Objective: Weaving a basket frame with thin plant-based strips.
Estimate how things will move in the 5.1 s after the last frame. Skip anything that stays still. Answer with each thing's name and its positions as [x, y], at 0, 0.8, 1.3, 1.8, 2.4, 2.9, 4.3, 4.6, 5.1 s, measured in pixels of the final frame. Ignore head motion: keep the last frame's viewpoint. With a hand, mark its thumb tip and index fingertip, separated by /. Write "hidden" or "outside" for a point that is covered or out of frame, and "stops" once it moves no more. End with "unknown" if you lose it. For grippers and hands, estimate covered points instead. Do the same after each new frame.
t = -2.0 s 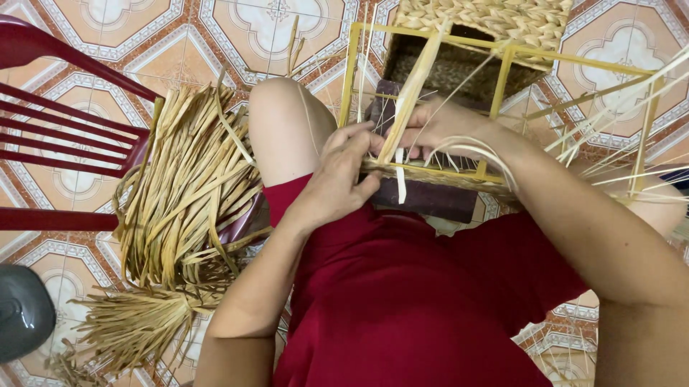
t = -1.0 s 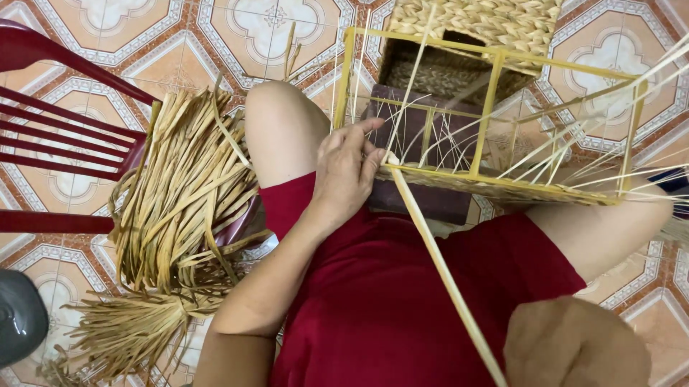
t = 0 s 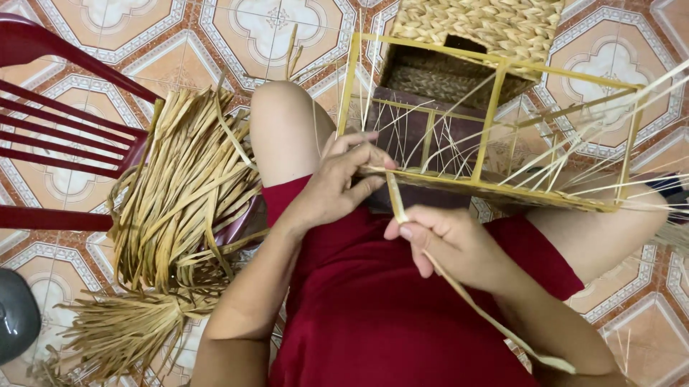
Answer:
flat dried plant strip: [452, 282] [429, 60] [435, 75] [433, 76] [432, 76] [431, 95] [466, 261] [460, 257] [459, 127]
left hand: [383, 171]/[389, 168] [394, 156]/[388, 154] [385, 184]/[384, 164] [383, 180]/[382, 164] [382, 177]/[379, 156] [390, 173]/[382, 165] [391, 163]/[381, 158] [388, 168]/[382, 143] [397, 150]/[392, 143]
right hand: [407, 227]/[391, 236] [427, 39]/[417, 50] [414, 85]/[408, 85] unknown

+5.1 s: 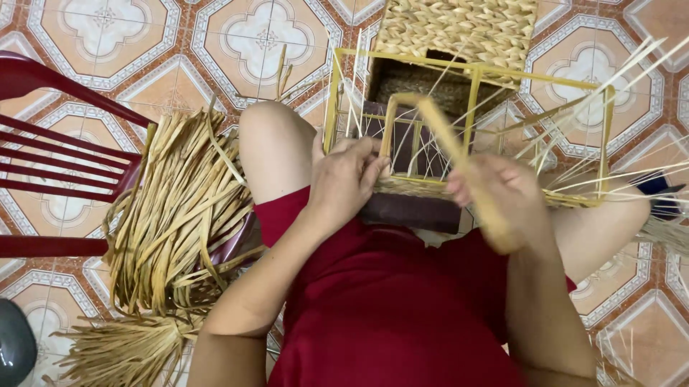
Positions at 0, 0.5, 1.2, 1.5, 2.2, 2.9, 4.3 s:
flat dried plant strip: [444, 134] [431, 71] [449, 86] [432, 90] [414, 96] [401, 136] [465, 267]
left hand: [386, 158]/[381, 152] [393, 144]/[388, 146] [385, 184]/[384, 173] [389, 185]/[383, 173] [385, 184]/[382, 168] [378, 165]/[375, 171] [386, 175]/[396, 157]
right hand: [465, 170]/[446, 176] [407, 105]/[407, 101] [427, 103]/[420, 104] [414, 117]/[409, 116] [399, 143]/[395, 134] [494, 174]/[481, 180] [440, 239]/[436, 245]

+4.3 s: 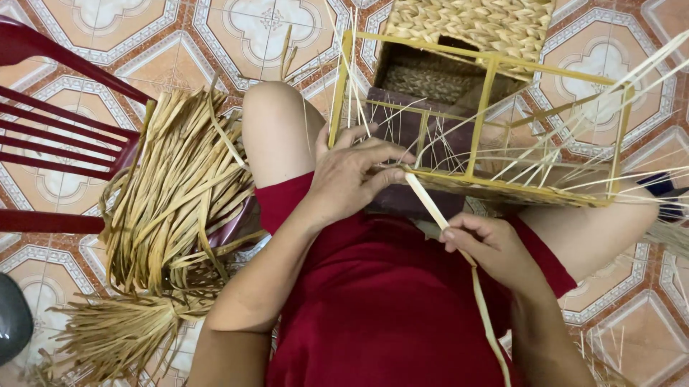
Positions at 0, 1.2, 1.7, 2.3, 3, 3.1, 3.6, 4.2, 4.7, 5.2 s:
flat dried plant strip: [472, 263] [432, 54] [442, 48] [450, 73] [430, 91] [421, 98] [437, 89] [436, 93] [435, 103] [437, 103]
left hand: [396, 167]/[408, 148] [405, 139]/[393, 155] [406, 138]/[399, 145] [400, 176]/[395, 160] [394, 174]/[394, 157] [394, 176]/[395, 154] [400, 173]/[399, 158] [395, 171]/[394, 154] [393, 172]/[395, 151] [402, 163]/[398, 154]
right hand: [447, 234]/[442, 240] outside/[685, 31] [452, 75]/[441, 39] [452, 56]/[442, 63] [417, 107]/[415, 110] [412, 116]/[410, 117] [416, 118]/[415, 119] [410, 142]/[408, 137] [407, 155]/[406, 150] [409, 156]/[403, 146]

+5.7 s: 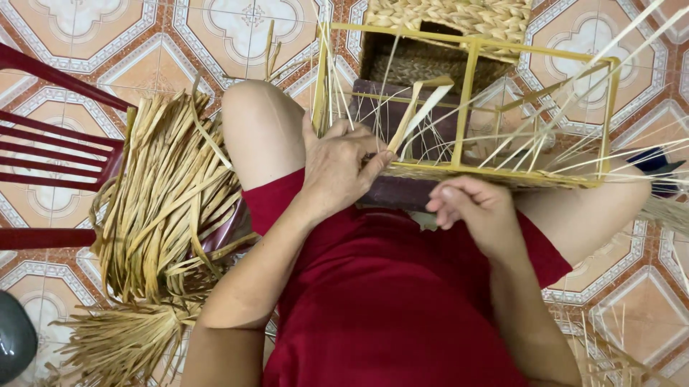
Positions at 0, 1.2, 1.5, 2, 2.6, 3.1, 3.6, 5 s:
flat dried plant strip: [420, 99] [396, 210] [449, 269] [413, 253] [514, 212] [439, 58] [444, 72] [429, 92]
left hand: [391, 156]/[384, 157] [391, 154]/[381, 152] [393, 156]/[378, 158] [391, 157]/[375, 157] [380, 183]/[380, 163] [396, 140]/[394, 140] [402, 148]/[401, 139] [403, 173]/[395, 156]
right hand: [450, 186]/[439, 187] [422, 263]/[421, 266] [467, 257]/[465, 234] [397, 214]/[392, 197] [449, 210]/[439, 201] [611, 109]/[572, 121] [460, 45]/[452, 41] [414, 149]/[411, 140]

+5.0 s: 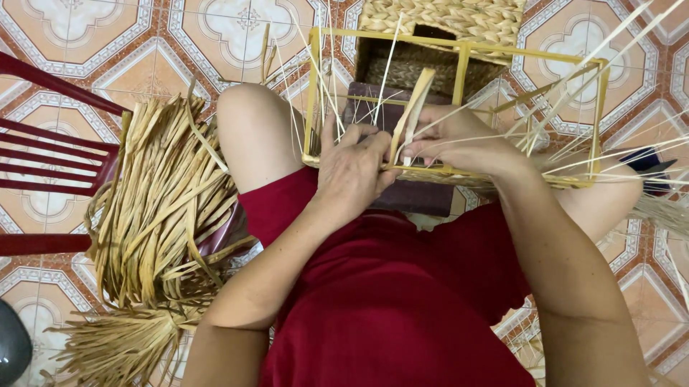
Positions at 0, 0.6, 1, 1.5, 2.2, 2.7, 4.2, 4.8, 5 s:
flat dried plant strip: [419, 95] [423, 102] [429, 106] [416, 122] [410, 250] [416, 238] [429, 114] [415, 124] [412, 130]
left hand: [395, 174]/[386, 158] [390, 170]/[384, 163] [382, 158]/[379, 163] [390, 152]/[382, 157] [387, 152]/[380, 161] [392, 158]/[391, 155] [393, 179]/[391, 155] [397, 172]/[393, 157] [401, 165]/[392, 157]
right hand: [405, 151]/[403, 142] [404, 158]/[403, 147] [459, 162]/[455, 156] [397, 188]/[403, 189] [402, 205]/[395, 206] [406, 221]/[401, 226] [427, 117]/[419, 106] [411, 134]/[402, 127] [443, 145]/[435, 124]

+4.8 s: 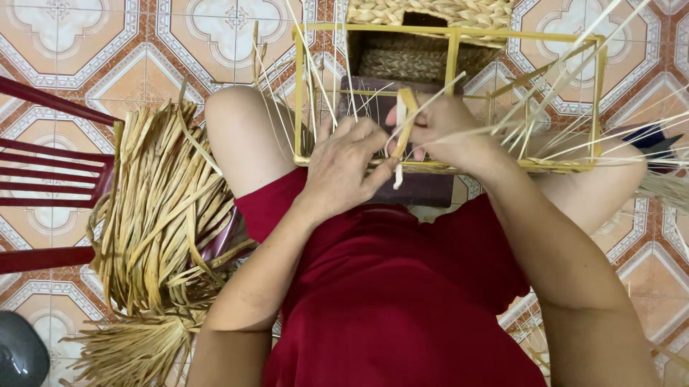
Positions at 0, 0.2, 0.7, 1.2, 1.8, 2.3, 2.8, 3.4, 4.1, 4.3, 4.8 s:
flat dried plant strip: [407, 116] [403, 123] [406, 217] [410, 239] [445, 71] [439, 90] [435, 122] [422, 125] [417, 125] [415, 124] [437, 220]
left hand: [390, 166]/[386, 152] [394, 159]/[385, 152] [391, 160]/[380, 153] [392, 160]/[378, 155] [404, 158]/[395, 161] [404, 151]/[398, 139] [409, 173]/[404, 151] [402, 168]/[397, 152] [399, 155]/[395, 160] stops
right hand: [403, 126]/[394, 120] [436, 136]/[427, 115] [432, 267]/[432, 265] [399, 205]/[397, 220] [432, 193]/[412, 202] [443, 75]/[438, 71] [430, 121]/[421, 113] [430, 120]/[416, 112] [447, 169]/[443, 161] [415, 178]/[400, 180] [469, 249]/[453, 252]

